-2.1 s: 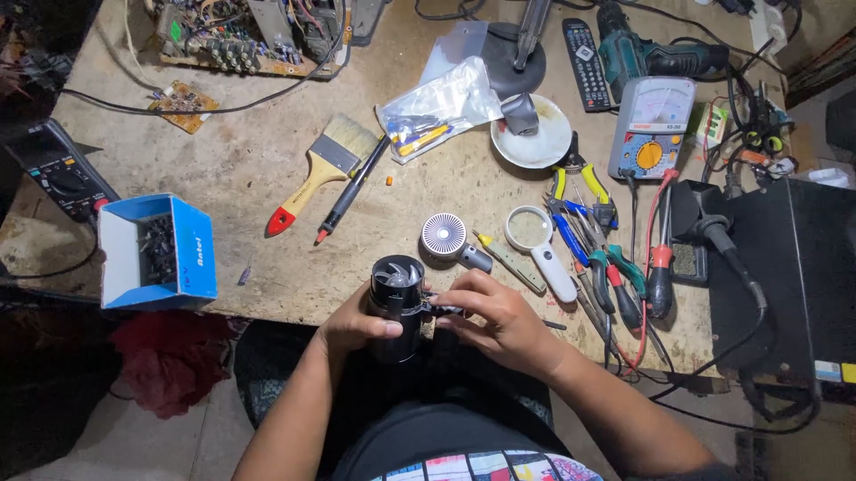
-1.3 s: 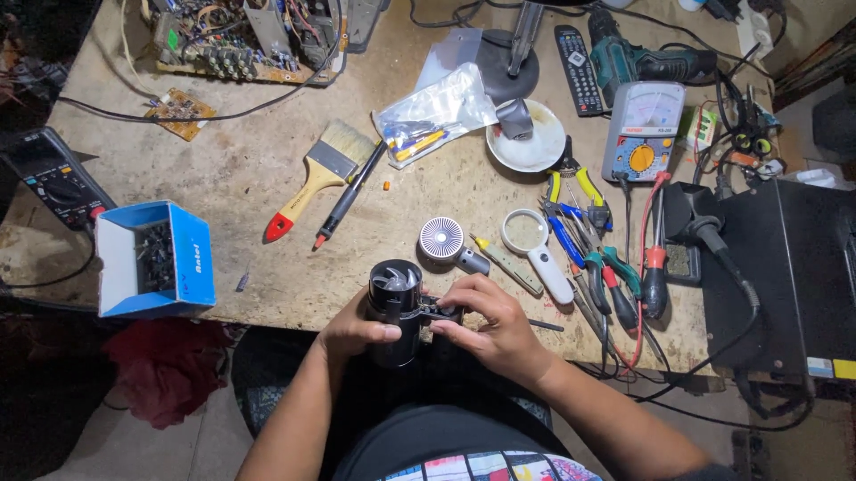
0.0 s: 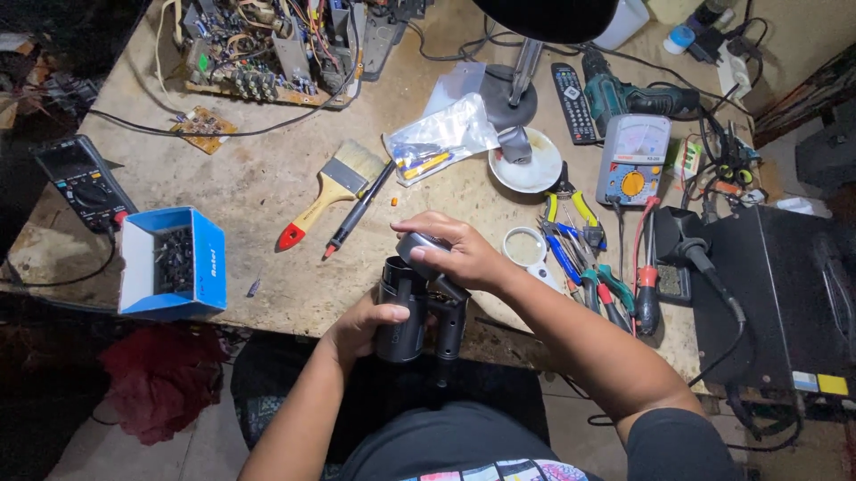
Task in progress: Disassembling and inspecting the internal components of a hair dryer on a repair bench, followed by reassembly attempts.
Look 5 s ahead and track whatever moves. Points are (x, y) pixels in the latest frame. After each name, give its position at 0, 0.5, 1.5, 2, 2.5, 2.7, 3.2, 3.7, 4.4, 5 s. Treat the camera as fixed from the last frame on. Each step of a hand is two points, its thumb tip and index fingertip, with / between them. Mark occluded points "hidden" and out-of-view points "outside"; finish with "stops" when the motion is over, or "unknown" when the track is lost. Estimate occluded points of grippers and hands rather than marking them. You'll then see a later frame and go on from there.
dark gray hair dryer body: (401, 325) (405, 322) (402, 327) (398, 308) (407, 316) (407, 316) (420, 310) (419, 305) (418, 309) (415, 322)
hair dryer rear cover with round grille: (421, 251) (420, 265) (414, 276) (405, 257) (413, 264) (411, 262) (428, 264) (414, 255) (404, 260) (419, 274)
left hand: (415, 309)/(431, 279) (423, 317)/(436, 289) (415, 319)/(430, 286) (404, 283)/(422, 272) (424, 295)/(431, 274) (422, 295)/(428, 270) (447, 298)/(417, 234) (437, 266)/(403, 239) (426, 270)/(390, 251) (441, 274)/(444, 260)
right hand: (411, 254)/(395, 227) (415, 259)/(391, 241) (413, 273)/(385, 254) (465, 277)/(449, 236) (435, 302)/(444, 263) (440, 306)/(444, 264) (446, 306)/(445, 273) (439, 296)/(458, 233) (448, 288)/(437, 275) (439, 303)/(437, 282)

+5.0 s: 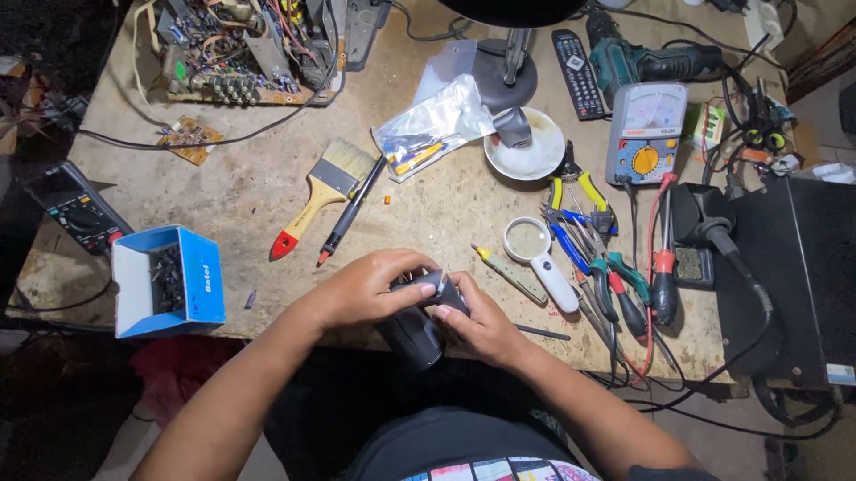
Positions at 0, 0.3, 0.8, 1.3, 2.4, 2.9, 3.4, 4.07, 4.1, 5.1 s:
dark gray hair dryer body: (412, 334) (408, 331) (404, 331) (410, 365) (421, 375) (426, 379) (434, 374) (426, 383) (426, 384) (437, 402)
hair dryer rear cover with round grille: (412, 285) (407, 278) (394, 278) (393, 310) (406, 318) (415, 321) (415, 329) (417, 330) (417, 331) (433, 343)
left hand: (432, 287)/(438, 268) (417, 282)/(425, 263) (408, 282)/(414, 265) (405, 309)/(411, 295) (422, 318)/(431, 302) (433, 323)/(442, 314) (447, 353)/(434, 330) (434, 362)/(417, 349) stops
right hand: (438, 309)/(436, 287) (420, 302)/(429, 288) (408, 297)/(418, 288) (414, 328)/(421, 319) (427, 342)/(430, 324) (431, 348)/(439, 330) (436, 344)/(432, 287) (425, 345)/(413, 301) (425, 346)/(413, 301) (440, 365)/(440, 322)

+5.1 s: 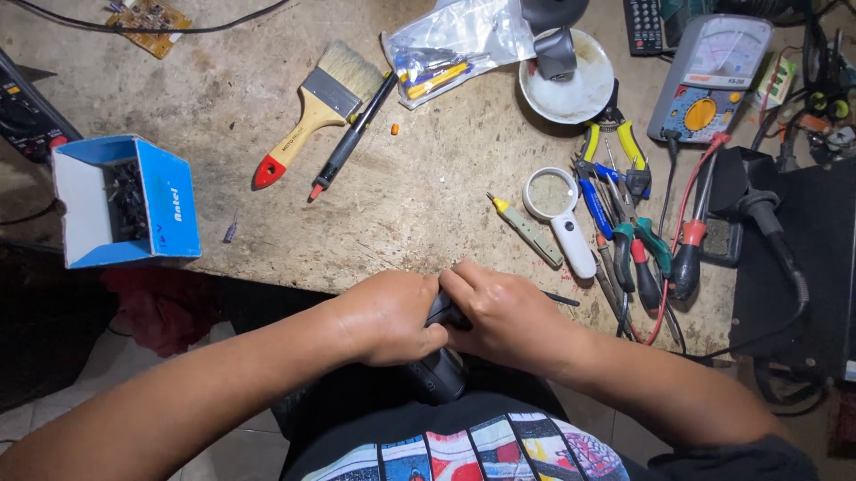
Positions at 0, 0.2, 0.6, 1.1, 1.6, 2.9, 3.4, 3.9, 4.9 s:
dark gray hair dryer body: (437, 369) (431, 376) (434, 315) (432, 209) (425, 211) (420, 223) (376, 185) (380, 195) (373, 261)
hair dryer rear cover with round grille: (437, 306) (434, 315) (419, 264) (459, 171) (456, 193) (450, 200) (397, 146) (373, 154) (331, 226)
left hand: (443, 329)/(420, 306) (444, 337)/(421, 313) (458, 339)/(399, 244) (461, 219)/(446, 147) (435, 239)/(440, 177) (430, 255)/(436, 185) (405, 200)/(354, 145) (395, 214)/(369, 126) (357, 245)/(353, 188)
right hand: (443, 329)/(447, 283) (440, 337)/(448, 301) (472, 293)/(482, 258) (454, 228)/(494, 227) (475, 177)/(465, 175) (460, 188)/(438, 177) (451, 160)/(449, 156) (409, 203)/(427, 164) (397, 233)/(393, 191)

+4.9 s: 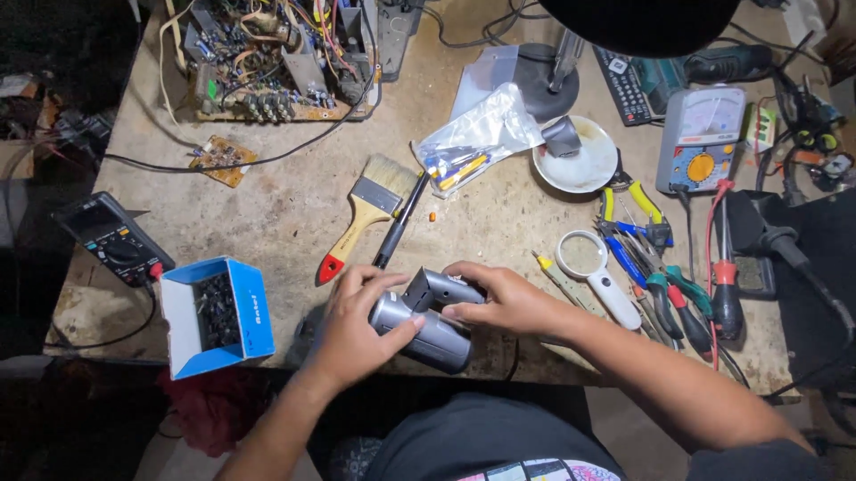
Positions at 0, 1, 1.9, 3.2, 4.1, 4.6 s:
dark gray hair dryer body: (431, 341) (444, 341) (459, 304) (487, 307) (505, 300) (492, 298)
hair dryer rear cover with round grille: (389, 314) (418, 302) (435, 259) (477, 257) (501, 254) (481, 245)
left hand: (415, 328)/(406, 278) (437, 314)/(424, 302) (467, 283)/(455, 260) (501, 299)/(453, 244) (522, 291)/(464, 232) (498, 279)/(449, 226)
right hand: (448, 313)/(438, 274) (458, 311)/(450, 277) (498, 302)/(500, 257) (512, 292)/(509, 272) (529, 292)/(534, 265) (509, 283)/(524, 279)

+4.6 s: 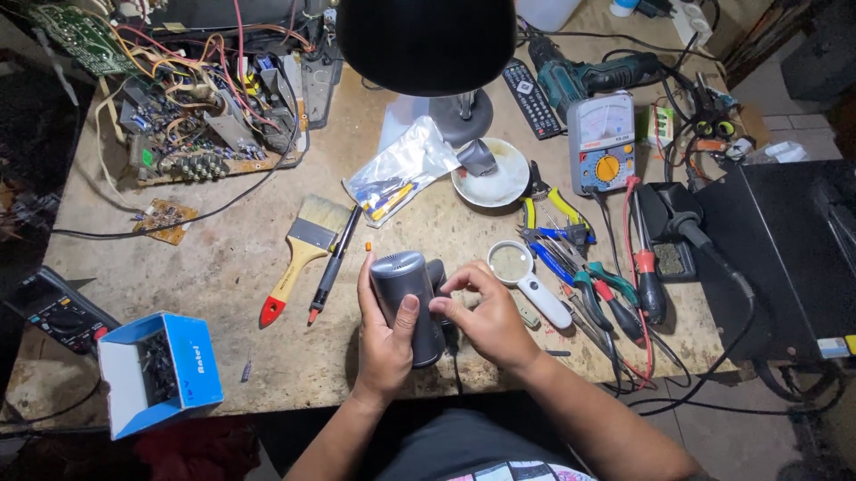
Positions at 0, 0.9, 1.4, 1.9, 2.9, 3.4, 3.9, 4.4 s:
dark gray hair dryer body: (415, 318) (455, 305) (432, 314) (435, 321) (448, 318) (446, 323) (451, 313) (446, 314)
hair dryer rear cover with round grille: (399, 270) (420, 280) (412, 286) (414, 288) (430, 287) (430, 289) (419, 288) (426, 288)
left hand: (411, 299)/(370, 255) (437, 324)/(427, 246) (432, 327)/(412, 256) (439, 319)/(413, 255) (455, 323)/(425, 259) (457, 323)/(428, 259) (440, 324)/(413, 257) (438, 319)/(423, 264)
right hand: (431, 301)/(446, 296) (458, 332)/(442, 276) (441, 309)/(434, 288) (444, 302)/(435, 286) (461, 297)/(461, 286) (455, 308)/(458, 303) (462, 305)/(456, 278) (456, 315)/(446, 298)

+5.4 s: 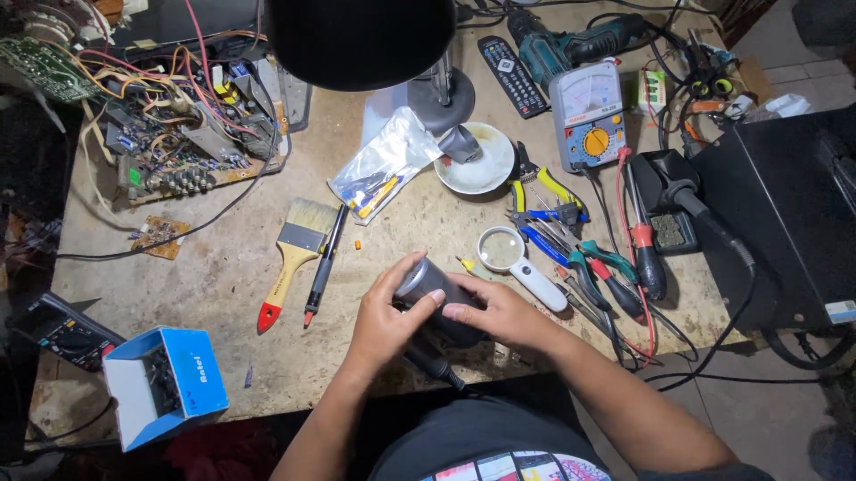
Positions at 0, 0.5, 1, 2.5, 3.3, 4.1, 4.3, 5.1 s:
dark gray hair dryer body: (449, 305) (435, 306) (422, 334) (405, 302) (411, 290) (399, 336) (401, 335) (385, 350)
hair dryer rear cover with round grille: (417, 281) (388, 289) (368, 322) (354, 309) (360, 305) (374, 288) (374, 287) (365, 301)
left hand: (444, 299)/(424, 250) (401, 303)/(385, 257) (389, 328)/(369, 284) (374, 302)/(368, 282) (360, 276)/(374, 289) (415, 306)/(369, 259) (412, 300)/(368, 263) (372, 299)/(361, 292)
right hand: (442, 311)/(436, 273) (434, 337)/(426, 300) (442, 377)/(433, 323) (425, 297)/(428, 285) (425, 345)/(423, 312) (424, 307)/(425, 304) (420, 308)/(436, 292) (430, 311)/(424, 278)

